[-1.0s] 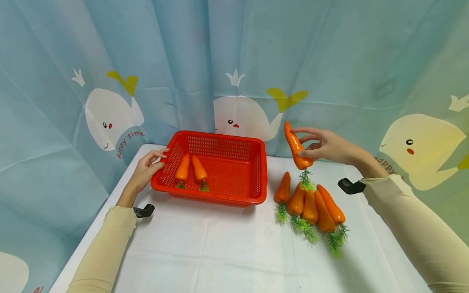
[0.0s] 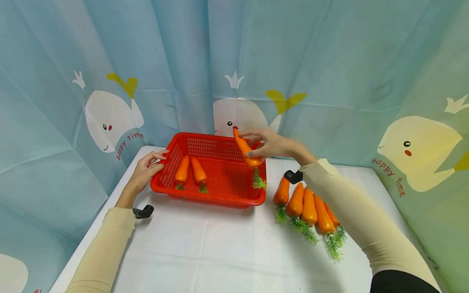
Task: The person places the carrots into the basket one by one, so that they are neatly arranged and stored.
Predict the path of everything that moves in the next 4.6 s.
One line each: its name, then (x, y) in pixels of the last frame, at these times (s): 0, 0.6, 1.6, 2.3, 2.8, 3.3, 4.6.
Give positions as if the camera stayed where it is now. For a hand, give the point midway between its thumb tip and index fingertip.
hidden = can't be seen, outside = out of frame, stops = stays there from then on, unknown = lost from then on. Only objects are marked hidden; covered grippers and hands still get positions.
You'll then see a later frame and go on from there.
orange carrot with green leaves: (246, 150) (218, 161) (206, 174) stops
right hand: (251, 146) (223, 158) (213, 170) (212, 171) (216, 170) (223, 160) (285, 151)

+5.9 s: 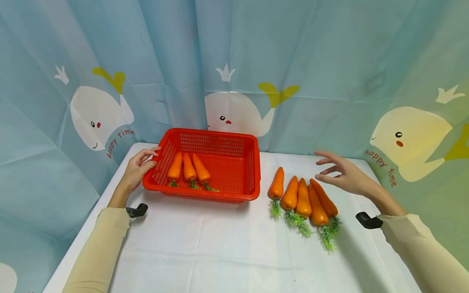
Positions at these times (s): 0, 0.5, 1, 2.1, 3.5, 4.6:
orange carrot with green leaves: (325, 199) (325, 199) (325, 199) (325, 199) (330, 198) (342, 169)
right hand: (324, 165) (331, 177) (330, 188) (328, 193) (333, 191) (353, 161)

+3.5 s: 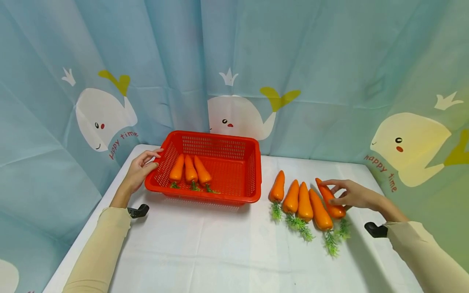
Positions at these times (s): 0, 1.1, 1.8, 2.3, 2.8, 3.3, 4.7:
orange carrot with green leaves: (331, 200) (342, 172) (324, 160) (297, 149) (265, 144) (238, 148) (215, 169)
right hand: (334, 195) (353, 165) (333, 152) (304, 141) (270, 137) (242, 143) (219, 164)

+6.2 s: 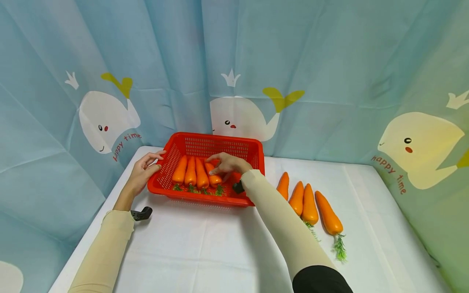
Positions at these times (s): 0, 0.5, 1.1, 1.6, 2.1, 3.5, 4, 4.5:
right hand: (216, 168) (217, 168) (223, 164) (228, 154) (245, 148) (312, 165) (330, 177) (334, 192)

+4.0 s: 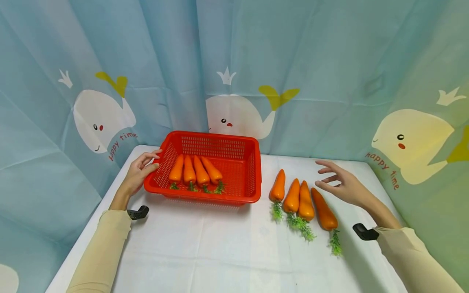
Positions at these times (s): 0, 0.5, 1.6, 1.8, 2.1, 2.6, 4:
orange carrot with green leaves: (324, 211) (324, 211) (323, 210) (323, 209) (324, 210) (325, 211) (332, 174)
right hand: (325, 173) (329, 188) (327, 203) (328, 203) (328, 203) (329, 202) (339, 166)

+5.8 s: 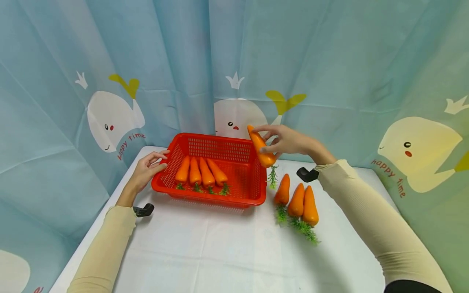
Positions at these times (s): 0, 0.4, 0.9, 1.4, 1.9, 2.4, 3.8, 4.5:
orange carrot with green leaves: (262, 148) (243, 152) (233, 161) (230, 169) (227, 173) stops
right hand: (266, 142) (245, 147) (236, 156) (234, 164) (231, 168) (231, 168) (235, 153) (259, 146)

